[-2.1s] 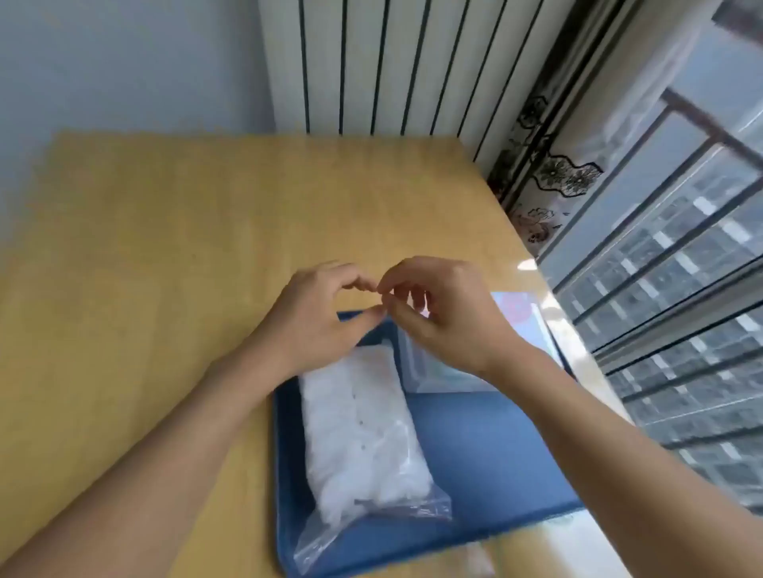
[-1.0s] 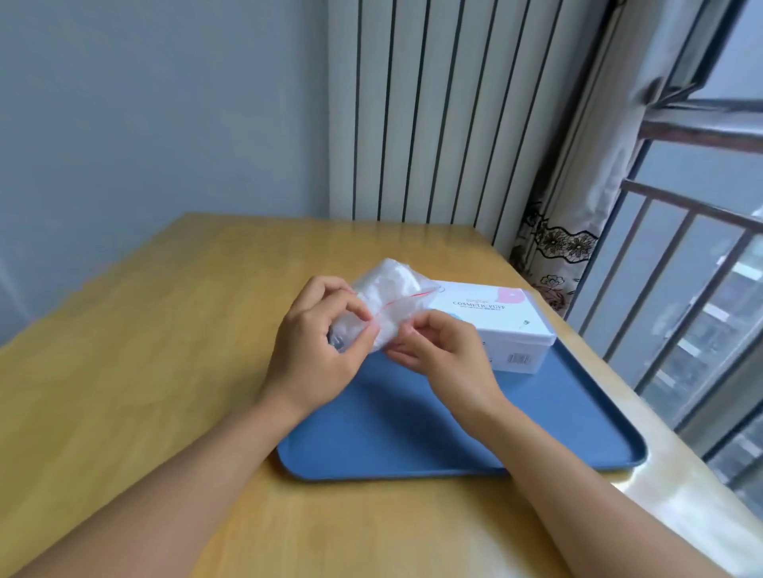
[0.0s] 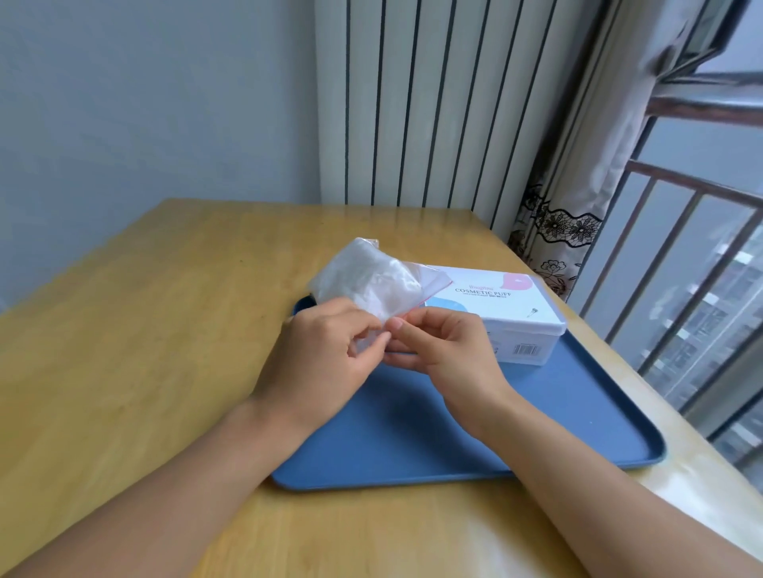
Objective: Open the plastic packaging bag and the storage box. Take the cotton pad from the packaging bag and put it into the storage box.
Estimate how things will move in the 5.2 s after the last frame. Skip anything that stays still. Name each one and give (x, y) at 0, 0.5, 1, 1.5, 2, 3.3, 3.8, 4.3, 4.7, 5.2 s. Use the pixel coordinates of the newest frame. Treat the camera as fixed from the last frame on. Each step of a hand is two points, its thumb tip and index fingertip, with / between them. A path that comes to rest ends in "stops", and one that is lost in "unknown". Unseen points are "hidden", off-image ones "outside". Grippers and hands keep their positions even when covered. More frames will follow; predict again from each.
clear zip bag of cotton pads: (372, 282) (374, 282) (373, 283) (376, 298) (380, 304) (378, 369) (378, 369) (375, 329) stops
clear plastic storage box with hinged lid: (495, 312) (495, 312) (495, 312) (495, 312) (495, 312) (502, 325) (498, 329) (522, 327) stops
left hand: (384, 332)/(380, 330) (382, 314)/(372, 329) (370, 331)/(364, 343) (331, 280)/(336, 289) (371, 309)/(356, 290) (470, 372)/(437, 242) (494, 376)/(465, 301) (350, 391)/(386, 297) (367, 341)/(369, 303) (359, 336)/(375, 304)
right hand: (394, 325)/(385, 338) (391, 329)/(390, 338) (394, 331)/(386, 343) (404, 350)/(401, 361) (406, 327)/(416, 366) (539, 260)/(550, 248) (502, 287)/(503, 260) (407, 366)/(415, 357) (412, 362)/(403, 332) (377, 356)/(382, 319)

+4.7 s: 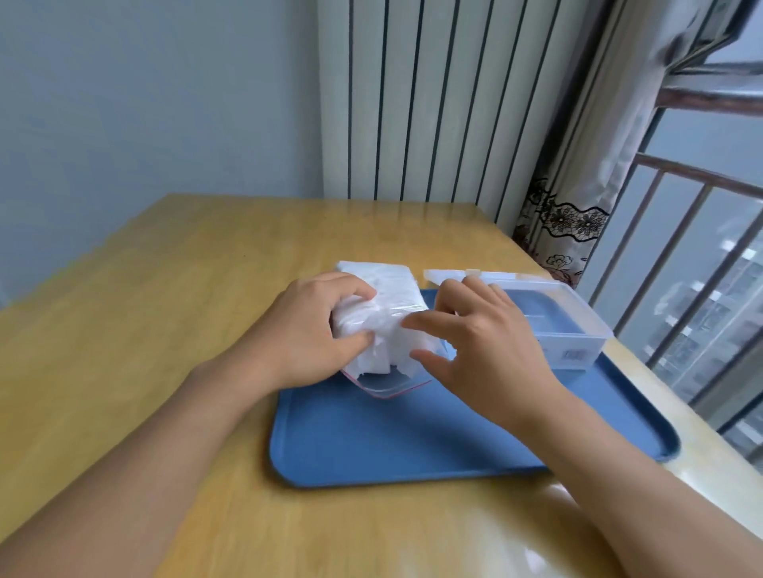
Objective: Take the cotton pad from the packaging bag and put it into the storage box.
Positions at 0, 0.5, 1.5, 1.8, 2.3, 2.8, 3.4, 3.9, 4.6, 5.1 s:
clear zip bag of cotton pads: (384, 319) (383, 319) (375, 321) (377, 319) (373, 313) (371, 307) (366, 299) (407, 358) stops
stack of white cotton pads: hidden hidden hidden hidden hidden (386, 338) (398, 324) (411, 288) (410, 305) (410, 296)
left hand: (375, 336)/(376, 297) (366, 330)/(382, 298) (391, 355)/(387, 298) (375, 368)/(391, 297) (372, 348)/(374, 300) (345, 348)/(340, 338) (346, 345)/(339, 328) (400, 289)/(406, 257) (392, 276)/(427, 280) (392, 288)/(414, 272)
right hand: (419, 357)/(410, 326) (385, 350)/(390, 313) (392, 380)/(376, 373) (381, 340)/(393, 336) (382, 344)/(385, 330) (370, 362)/(384, 334) (394, 340)/(399, 320) (407, 288)/(424, 246) (419, 283)/(427, 283) (420, 280)/(428, 274)

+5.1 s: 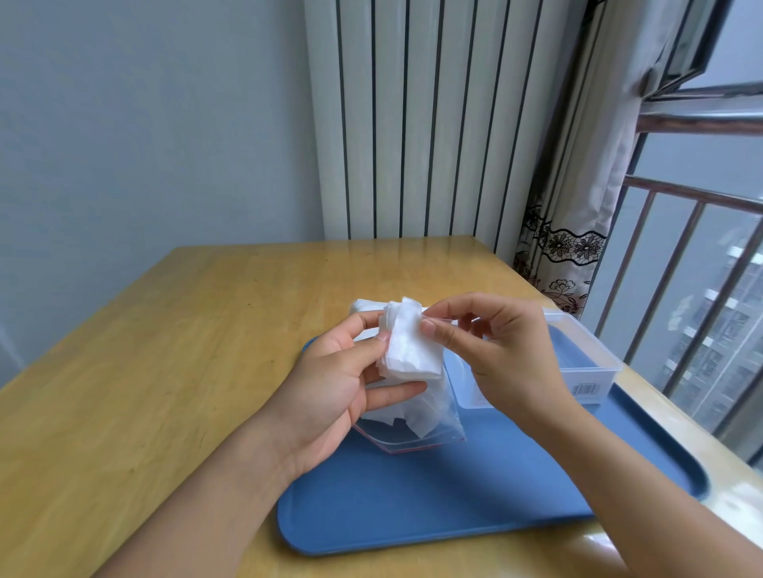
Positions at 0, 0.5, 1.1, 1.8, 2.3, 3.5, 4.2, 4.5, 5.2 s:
clear zip bag of cotton pads: (411, 411) (411, 411) (411, 411) (411, 411) (411, 411) (387, 368) (380, 362) (377, 358) (390, 355)
stack of white cotton pads: (411, 342) (413, 344) (417, 346) (403, 337) (571, 318) (557, 338) stops
left hand: (393, 335)/(414, 318) (393, 341)/(416, 321) (410, 324)/(421, 317) (394, 344)/(395, 286) (466, 398)/(465, 352) (367, 390)/(366, 326) (368, 365)/(383, 338) (363, 362)/(381, 337) (376, 374)/(378, 342)
right hand: (420, 326)/(427, 321) (424, 324)/(426, 329) (422, 319)/(424, 327) (415, 318)/(389, 301) (571, 307)/(613, 325) (420, 418)/(418, 408) (398, 386)/(395, 377) (397, 392)/(391, 350) (443, 398)/(417, 368)

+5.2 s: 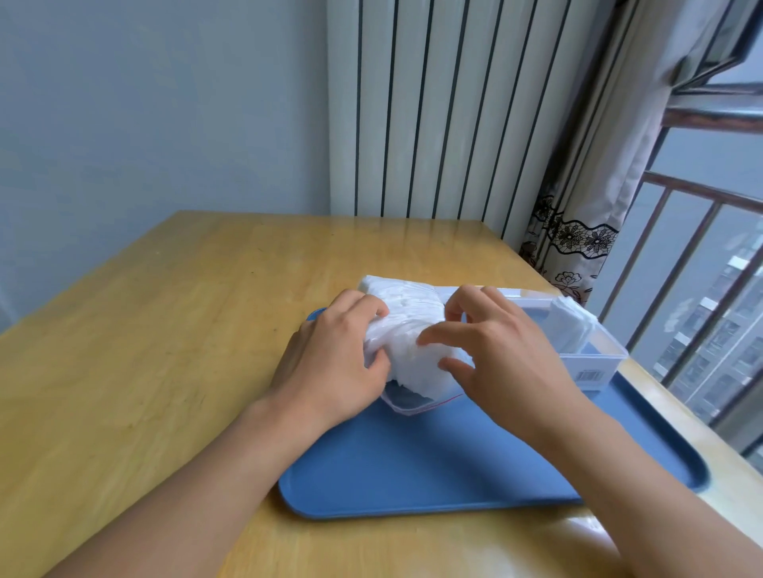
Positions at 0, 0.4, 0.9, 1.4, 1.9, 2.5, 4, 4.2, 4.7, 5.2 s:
clear zip bag of cotton pads: (402, 328) (405, 328) (403, 320) (409, 295) stops
stack of white cotton pads: (423, 364) (425, 368) (442, 353) (452, 309) (440, 311) (439, 309) (462, 337) (460, 340) (466, 338) (601, 257)
left hand: (382, 347)/(386, 316) (383, 348)/(386, 315) (380, 349)/(385, 314) (411, 295)/(409, 265) (429, 332)/(442, 304) (405, 292)/(434, 298) (428, 294)/(458, 317) (435, 347)/(458, 328) (433, 338)/(464, 269) (461, 364)/(454, 306)
right hand: (448, 377)/(425, 345) (444, 377)/(429, 355) (447, 368)/(457, 345) (436, 322)/(440, 296) (438, 307)/(459, 292) (458, 294)/(472, 300) (445, 313)/(452, 319) (445, 310)/(451, 304) (431, 317)/(421, 269) (584, 248)/(596, 287)

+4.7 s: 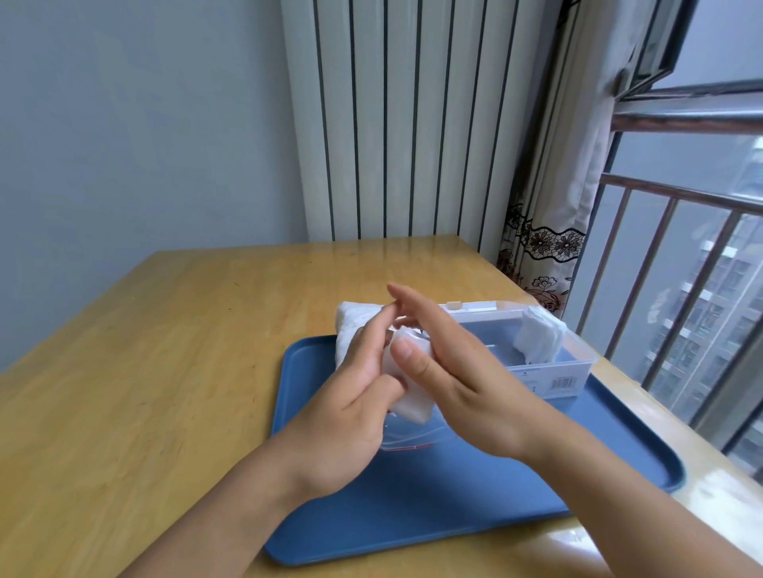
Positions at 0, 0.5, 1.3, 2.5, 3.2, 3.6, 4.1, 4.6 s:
clear zip bag of cotton pads: (355, 330) (355, 330) (355, 330) (371, 347) (362, 344) (395, 409) stops
stack of white cotton pads: (409, 375) (552, 272) (515, 332) (529, 335) stops
stack of white cotton pads: hidden hidden hidden hidden (394, 355) (423, 306) (390, 331) (392, 332)
left hand: (401, 365)/(423, 295) (432, 388)/(421, 330) (462, 450)/(457, 397) (347, 346)/(334, 359) (335, 342)/(327, 357) (345, 334)/(350, 300) (364, 325)/(392, 320) (365, 330)/(391, 328)
right hand: (396, 346)/(386, 297) (542, 261)/(559, 296) (497, 327)/(530, 297) (385, 367)/(399, 344) (374, 376)/(375, 358) (420, 312)/(431, 287) (384, 338)/(405, 302) (406, 314)/(414, 306)

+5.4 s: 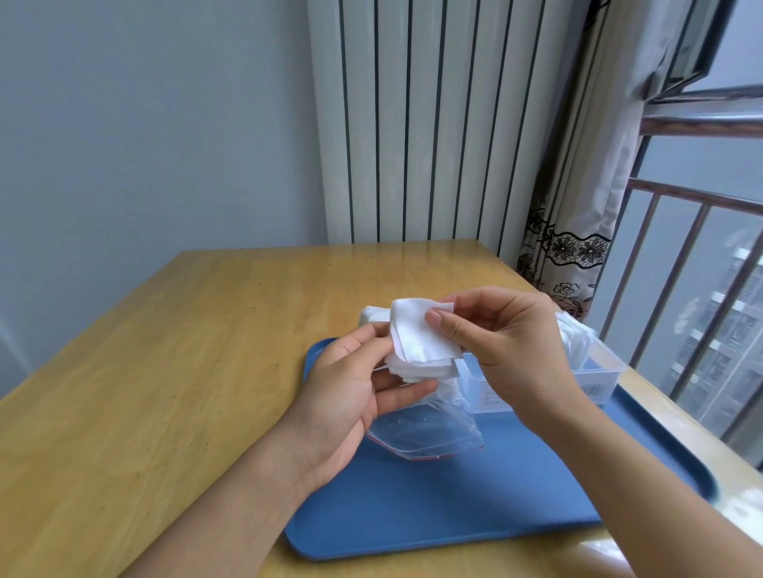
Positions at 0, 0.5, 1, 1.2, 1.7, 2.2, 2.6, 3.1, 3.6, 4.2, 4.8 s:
stack of white cotton pads: (423, 337) (426, 332) (417, 332) (420, 335) (424, 343) (434, 328) (427, 327) (427, 325) (427, 330) (430, 335) (446, 310)
left hand: (398, 335)/(425, 325) (401, 334)/(425, 322) (396, 339)/(421, 324) (401, 343)/(428, 324) (422, 352)/(426, 337) (428, 351)/(437, 321) (397, 327)/(423, 328) (392, 329)/(415, 334) (395, 334)/(420, 333) (399, 329)/(432, 326) (386, 340)/(403, 320)
right hand: (427, 319)/(434, 313) (445, 304)/(434, 299) (436, 310)/(431, 314) (431, 310)/(434, 319) (411, 343)/(402, 310) (441, 306)/(431, 294) (438, 311)/(435, 297) (455, 300)/(451, 284) (439, 309)/(446, 312) (427, 323)/(415, 313) (471, 288)/(453, 281)

